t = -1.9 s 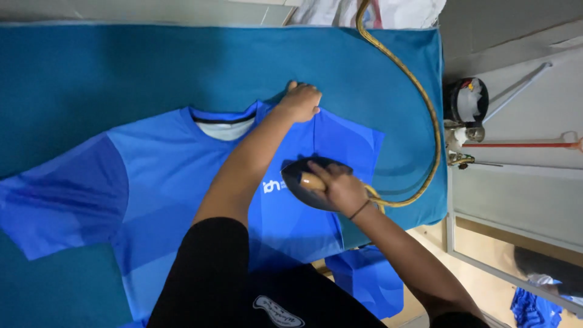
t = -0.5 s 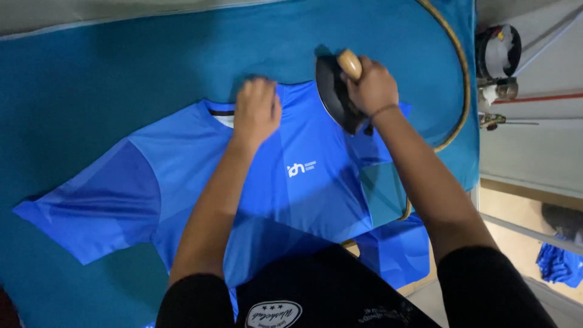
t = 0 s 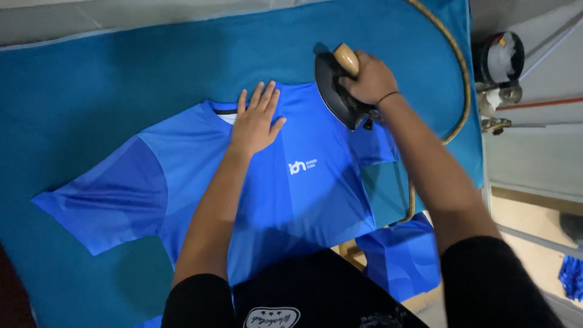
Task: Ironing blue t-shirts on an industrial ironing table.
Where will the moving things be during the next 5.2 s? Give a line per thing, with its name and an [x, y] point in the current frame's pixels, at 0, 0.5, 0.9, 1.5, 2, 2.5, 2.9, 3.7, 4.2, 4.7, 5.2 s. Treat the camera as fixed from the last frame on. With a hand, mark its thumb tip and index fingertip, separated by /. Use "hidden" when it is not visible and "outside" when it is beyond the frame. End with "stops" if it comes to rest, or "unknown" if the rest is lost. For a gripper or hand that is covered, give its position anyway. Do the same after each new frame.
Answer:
black steam iron with wooden handle: [343, 88] [338, 143] [325, 123] [337, 89] [348, 86] [342, 129] [304, 125] [276, 83] [279, 80] [277, 70] [249, 114]
left hand: [283, 118]/[275, 89] [293, 96]/[285, 84] [288, 97]/[285, 94] [289, 134]/[275, 96] [294, 133]/[278, 101] [256, 119]/[242, 94] [209, 98]/[200, 98] [203, 91]/[195, 91] [234, 119]/[207, 95] [238, 124]/[206, 88] [221, 116]/[205, 89]
right hand: [342, 78]/[351, 60] [339, 127]/[355, 107] [324, 103]/[343, 93] [333, 73]/[348, 56] [345, 68]/[360, 53] [340, 118]/[356, 99] [300, 110]/[315, 86] [267, 74]/[280, 53] [272, 70]/[276, 43] [268, 59]/[275, 36] [243, 94]/[252, 70]

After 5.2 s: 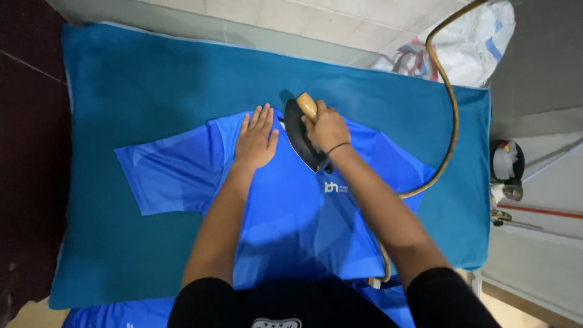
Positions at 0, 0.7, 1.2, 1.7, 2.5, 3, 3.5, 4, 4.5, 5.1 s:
black steam iron with wooden handle: [305, 133] [293, 150] [295, 145] [294, 154] [397, 161] [457, 178] [488, 210] stops
blue t-shirt with white logo: [302, 202] [302, 202] [302, 202] [302, 202] [302, 202] [302, 202] [291, 191] [308, 204] [331, 257] [325, 293]
left hand: [277, 132]/[270, 108] [255, 156]/[241, 128] [246, 163]/[229, 133] [231, 162]/[222, 135] [259, 199]/[234, 177] [196, 286]/[158, 290] [205, 274]/[196, 277] [218, 291]/[215, 295] outside outside
right hand: [306, 116]/[317, 100] [290, 140]/[301, 121] [272, 138]/[276, 124] [264, 139]/[268, 123] [364, 135]/[376, 117] [423, 144]/[437, 132] [424, 197]/[442, 196] [388, 254]/[392, 254] [475, 301]/[477, 307] [514, 241]/[519, 234]

